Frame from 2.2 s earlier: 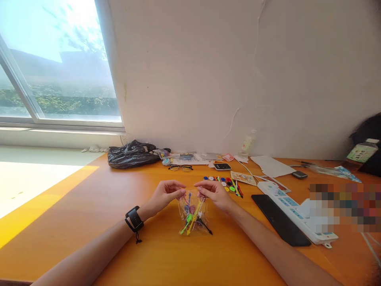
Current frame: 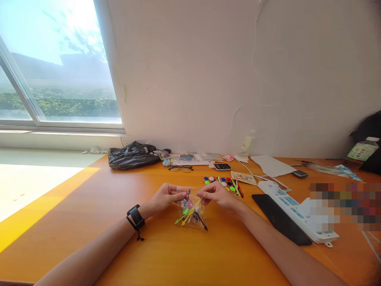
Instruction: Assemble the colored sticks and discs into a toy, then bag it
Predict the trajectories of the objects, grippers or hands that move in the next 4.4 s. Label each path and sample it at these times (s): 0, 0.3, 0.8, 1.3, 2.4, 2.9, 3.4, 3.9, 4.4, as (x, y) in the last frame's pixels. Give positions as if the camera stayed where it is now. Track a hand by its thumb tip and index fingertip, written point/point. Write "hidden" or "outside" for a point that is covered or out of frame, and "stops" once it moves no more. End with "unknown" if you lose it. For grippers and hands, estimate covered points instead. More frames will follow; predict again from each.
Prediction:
clear bag filled with colorful toys: (191, 209) (193, 210) (192, 215) (191, 215) (190, 211) (193, 209) (188, 217) (189, 211) (191, 207)
left hand: (190, 194)/(192, 200) (190, 194)/(192, 201) (190, 190)/(192, 203) (189, 191)/(186, 196) (190, 195)/(189, 191) (189, 193)/(189, 193) (189, 195)/(188, 200) (193, 197)/(191, 205) (190, 191)/(189, 201)
right hand: (198, 194)/(197, 198) (200, 194)/(198, 198) (195, 192)/(194, 197) (197, 191)/(196, 196) (193, 195)/(191, 198) (198, 192)/(192, 190) (193, 198)/(194, 200) (193, 195)/(193, 197) (197, 193)/(197, 196)

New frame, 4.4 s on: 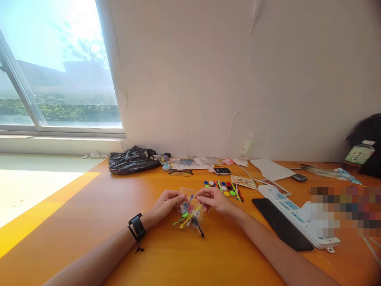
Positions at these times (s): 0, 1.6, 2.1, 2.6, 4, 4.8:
empty clear plastic bag: hidden hidden hidden hidden (206, 162) (179, 191)
left hand: (189, 196)/(189, 206) (189, 196)/(183, 210) (190, 197)/(183, 210) (191, 196)/(183, 210) (189, 196)/(186, 209) (181, 185)/(175, 193)

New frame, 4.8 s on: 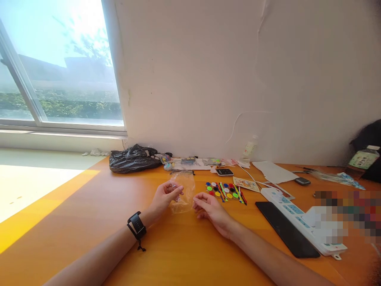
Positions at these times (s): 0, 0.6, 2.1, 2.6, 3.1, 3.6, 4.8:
empty clear plastic bag: (182, 193) (187, 224) (182, 208) (180, 210) (180, 213) (183, 215) (156, 195)
left hand: (185, 187)/(178, 195) (191, 203)/(191, 200) (181, 190)/(171, 199) (180, 193)/(178, 193) (194, 239)/(199, 210) (190, 236)/(195, 200) (181, 204)/(174, 175)
right hand: (193, 199)/(196, 202) (196, 199)/(196, 202) (198, 204)/(197, 199) (196, 211)/(196, 192) (194, 210)/(188, 205) (195, 211)/(194, 217) (213, 189)/(211, 188)

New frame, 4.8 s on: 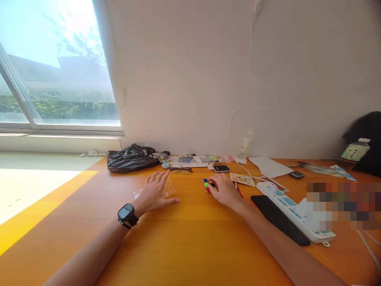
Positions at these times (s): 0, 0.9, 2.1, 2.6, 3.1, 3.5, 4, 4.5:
green disc: (206, 184) (196, 201) (191, 207) (189, 208) (188, 206) (188, 206) (188, 202) (189, 202)
green stick: hidden hidden (219, 188) (203, 197) (200, 196) (195, 191) (187, 197) (185, 204)
left hand: (179, 200)/(172, 172) (192, 214)/(198, 199) (193, 209)/(194, 207) (193, 212)/(190, 210) (195, 212)/(190, 211) (195, 211)/(190, 211) (196, 208)/(191, 210) (190, 204)/(192, 201)
right hand: (210, 185)/(208, 184) (211, 185)/(210, 188) (221, 182)/(220, 185) (204, 193)/(202, 194) (199, 195)/(199, 199) (196, 196)/(197, 199) (193, 203)/(194, 207) (197, 206)/(195, 209)

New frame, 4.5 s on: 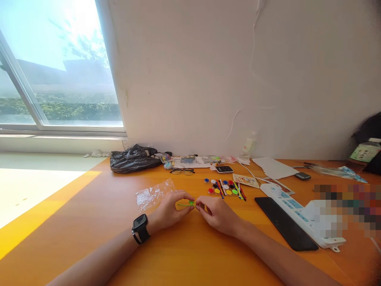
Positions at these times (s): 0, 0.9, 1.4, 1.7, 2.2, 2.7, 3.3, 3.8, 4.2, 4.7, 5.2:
green disc: (192, 203) (191, 204) (192, 201) (190, 196) (191, 197) (190, 199) (191, 202) (191, 199) (189, 194) (188, 193) (188, 191)
green stick: (188, 205) (191, 203) (193, 202) (192, 196) (192, 197) (192, 200) (191, 201) (191, 198) (191, 194) (190, 194) (188, 190)
left hand: (192, 205)/(194, 202) (194, 206)/(195, 198) (194, 202)/(191, 199) (193, 198)/(189, 196) (193, 198)/(190, 198) (194, 199)/(188, 202) (194, 201)/(192, 204) (195, 199)/(193, 201) (192, 194)/(189, 197) (190, 193)/(189, 195) (182, 184)/(186, 191)
right hand: (200, 207)/(197, 210) (200, 203)/(197, 208) (207, 195)/(198, 184) (203, 200)/(208, 217) (210, 186)/(212, 212) (209, 186)/(211, 211) (195, 212)/(199, 214) (198, 196)/(196, 197) (215, 177)/(225, 204) (216, 176)/(216, 196) (216, 177)/(215, 196)

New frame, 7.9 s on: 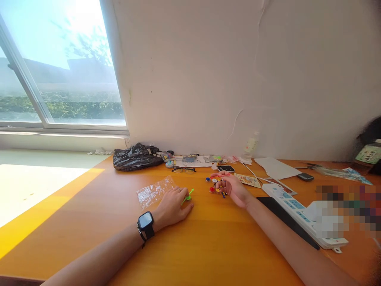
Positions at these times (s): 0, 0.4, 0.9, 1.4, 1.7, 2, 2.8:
red stick: (219, 175) (221, 175) (215, 188) (207, 198) (205, 199) (209, 194) (204, 200)
red disc: (212, 190) (212, 190) (212, 189) (202, 199) (199, 204) stops
right hand: (218, 176)/(220, 177) (219, 175)/(220, 179) (212, 189)/(212, 190) (203, 200)/(203, 200) (201, 206)/(198, 201) (207, 194)/(200, 191) (205, 203)/(201, 207)

